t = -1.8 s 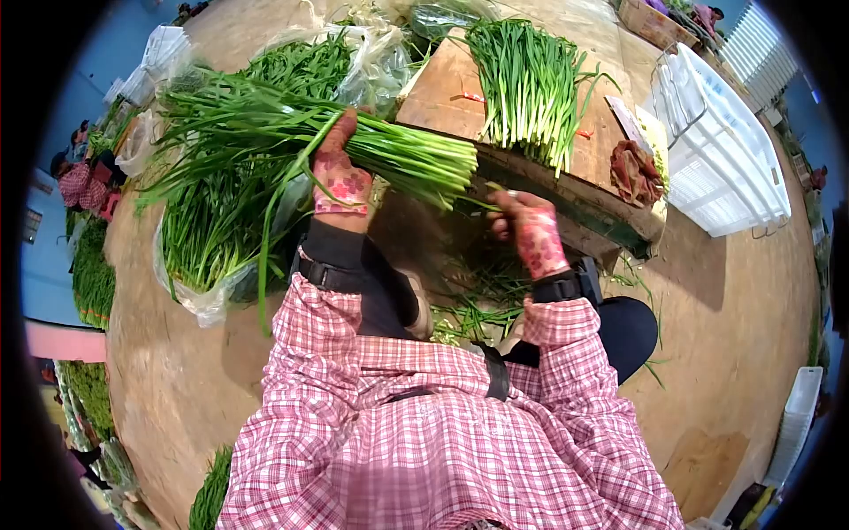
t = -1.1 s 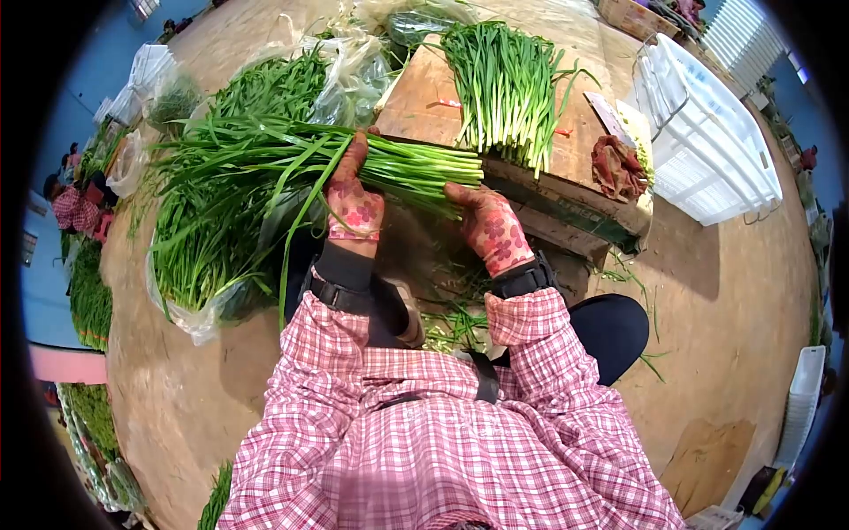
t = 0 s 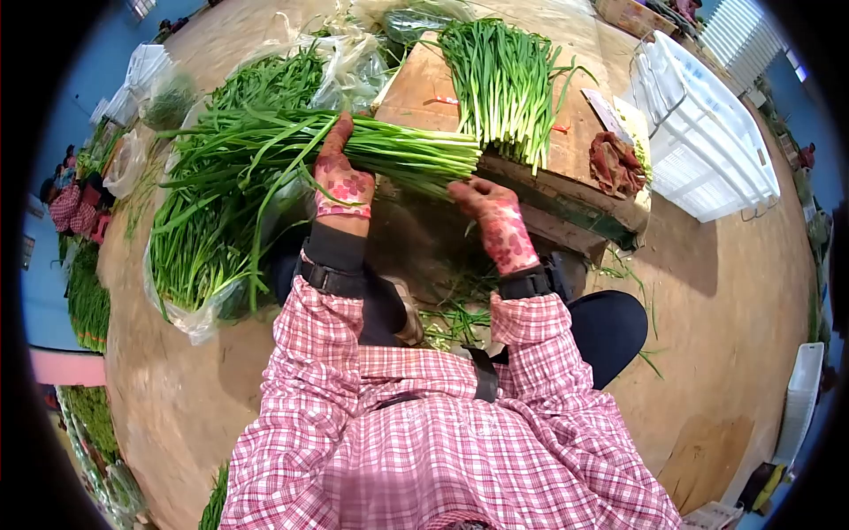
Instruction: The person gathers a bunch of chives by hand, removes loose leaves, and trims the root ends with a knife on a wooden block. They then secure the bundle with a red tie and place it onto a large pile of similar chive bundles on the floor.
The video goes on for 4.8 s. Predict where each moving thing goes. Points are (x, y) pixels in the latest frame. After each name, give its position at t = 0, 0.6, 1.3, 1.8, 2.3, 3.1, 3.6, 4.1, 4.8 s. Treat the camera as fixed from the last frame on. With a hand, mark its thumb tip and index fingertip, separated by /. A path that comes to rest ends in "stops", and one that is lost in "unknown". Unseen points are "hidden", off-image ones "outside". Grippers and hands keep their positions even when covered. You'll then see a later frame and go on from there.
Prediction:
bunch of green chives: (329, 140) (282, 128) (321, 129) (251, 134) (306, 130) (269, 114) (294, 118) (303, 118) (297, 134)
left hand: (343, 124)/(356, 115) (278, 101)/(288, 96) (293, 111)/(303, 102) (191, 130)/(206, 111) (268, 108)/(279, 102) (237, 100)/(245, 94) (255, 103)/(268, 94) (284, 97)/(294, 93) (289, 109)/(297, 105)
right hand: (454, 187)/(457, 182) (511, 211)/(529, 205) (437, 192)/(436, 187) (514, 218)/(510, 218) (393, 186)/(387, 157) (453, 235)/(459, 229) (454, 170)/(456, 165) (421, 171)/(423, 160) (457, 217)/(446, 231)

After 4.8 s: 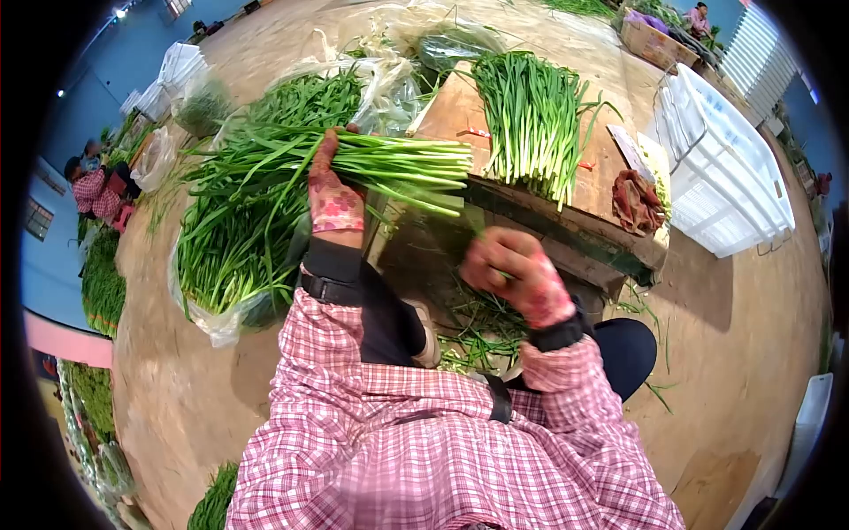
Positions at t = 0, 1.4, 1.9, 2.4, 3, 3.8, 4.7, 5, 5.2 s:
bunch of green chives: (338, 156) (454, 172) (451, 168) (452, 170) (452, 178) (452, 174) (449, 179) stops
left hand: (332, 131)/(339, 128) (451, 190)/(486, 195) (474, 210)/(488, 206) (458, 212)/(484, 200) (462, 215)/(482, 212) (478, 228)/(486, 222) (472, 244)/(480, 232) (461, 235)/(471, 233) (460, 234)/(469, 237)
right hand: (488, 250)/(476, 262) (494, 235)/(505, 249) (493, 214)/(492, 212) (512, 205)/(510, 209) (499, 195)/(499, 198) (483, 197)/(493, 201) (474, 217)/(482, 216) (473, 210)/(481, 215) (475, 207)/(483, 207)

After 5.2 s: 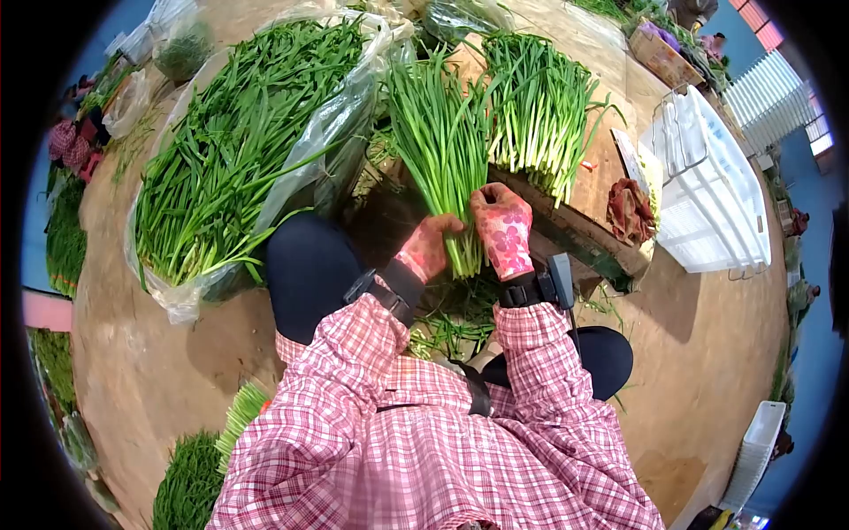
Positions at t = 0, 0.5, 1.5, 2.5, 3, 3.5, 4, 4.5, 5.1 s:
bunch of green chives: (444, 156) (442, 159) (444, 166) (475, 163) (474, 174) (467, 174) (464, 171) (456, 165) (438, 145)
left hand: (452, 219)/(461, 222) (456, 227)/(472, 232) (463, 220)/(482, 214) (466, 198)/(501, 225) (472, 216)/(498, 221) (466, 216)/(500, 210) (465, 217)/(490, 211) (468, 213)/(482, 206) (468, 197)/(464, 179)
right hand: (475, 193)/(483, 194) (474, 179)/(479, 182) (494, 238)/(497, 241) (493, 240)/(466, 237) (498, 240)/(498, 247) (504, 238)/(499, 244) (483, 241)/(487, 245) (530, 265)/(541, 263) (518, 237)/(537, 230)

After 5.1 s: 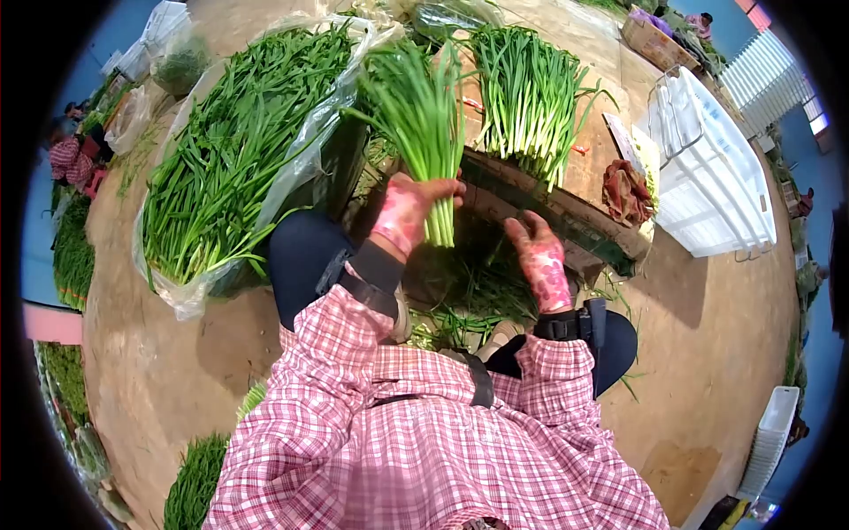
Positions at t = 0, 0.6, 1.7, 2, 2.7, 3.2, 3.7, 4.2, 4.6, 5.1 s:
bunch of green chives: (424, 135) (466, 154) (462, 157) (429, 124) (377, 110) (407, 104) (435, 136) (443, 146) stops
left hand: (457, 182)/(453, 167) (451, 177)/(495, 192) (477, 211)/(480, 203) (452, 150)/(449, 148) (381, 112)/(388, 108) (423, 132)/(423, 128) (437, 172)/(454, 168) (443, 182)/(474, 180) (435, 183)/(467, 178) (439, 185)/(456, 183)
right hand: (510, 221)/(531, 214) (480, 224)/(451, 228) (499, 204)/(502, 202) (530, 268)/(535, 267) (439, 233)/(440, 230) (444, 210)/(448, 210) (469, 190)/(464, 199) (472, 200)/(481, 209) (471, 231)/(475, 235) (462, 197)/(469, 189)

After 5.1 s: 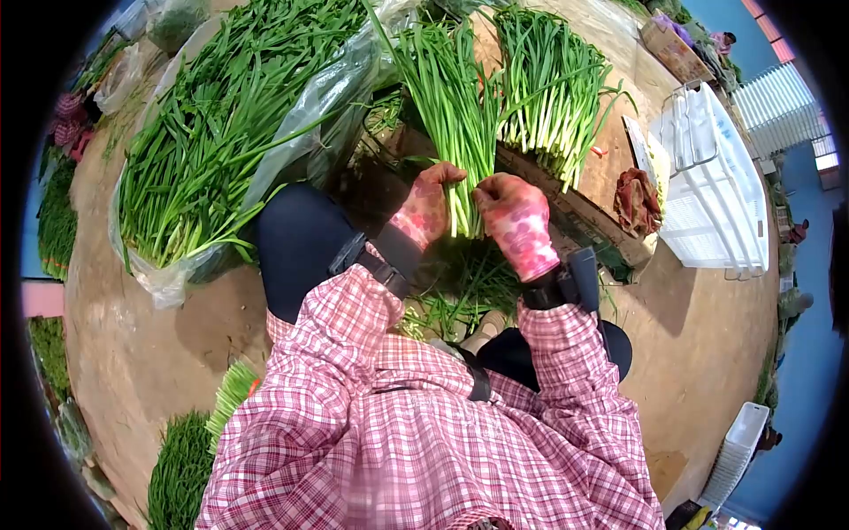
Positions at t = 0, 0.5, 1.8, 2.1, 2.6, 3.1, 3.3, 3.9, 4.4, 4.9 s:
left hand: (450, 172)/(468, 171) (454, 170)/(490, 165) (473, 185)/(493, 167) (476, 191)/(487, 172) (470, 182)/(489, 163) (466, 175)/(493, 167) (467, 176)/(491, 168) (474, 183)/(485, 167) (458, 206)/(463, 192) (467, 180)/(474, 168)
right hand: (477, 192)/(485, 183) (476, 210)/(485, 208) (490, 194)/(500, 192) (491, 187)/(495, 193) (548, 245)/(554, 243) (504, 192)/(503, 194) (484, 191)/(491, 195) (524, 226)/(528, 231) (500, 165)/(498, 170) (553, 223)/(552, 229)

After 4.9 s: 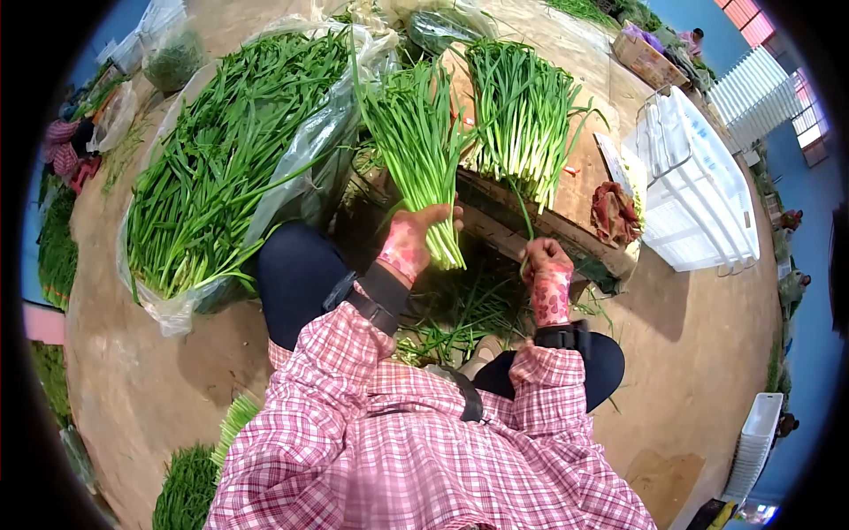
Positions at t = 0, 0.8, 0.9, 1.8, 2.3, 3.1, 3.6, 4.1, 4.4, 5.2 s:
bunch of green chives: (419, 162) (425, 176) stops
left hand: (445, 210)/(452, 198) (426, 253)/(440, 229) (431, 240)/(438, 227) (451, 220)/(458, 205) (443, 206)/(463, 206) (450, 225)/(464, 218) (451, 229)/(458, 221) (449, 228)/(461, 218) (439, 241)/(449, 232) (460, 230)/(467, 219)
right hand: (530, 242)/(530, 248) (463, 221)/(468, 227) (469, 218)/(470, 222) (504, 249)/(499, 252) (521, 240)/(521, 238) (481, 243)/(482, 243) (461, 235)/(461, 241) (463, 239)/(467, 240) (462, 234)/(470, 238) (458, 231)/(478, 221)

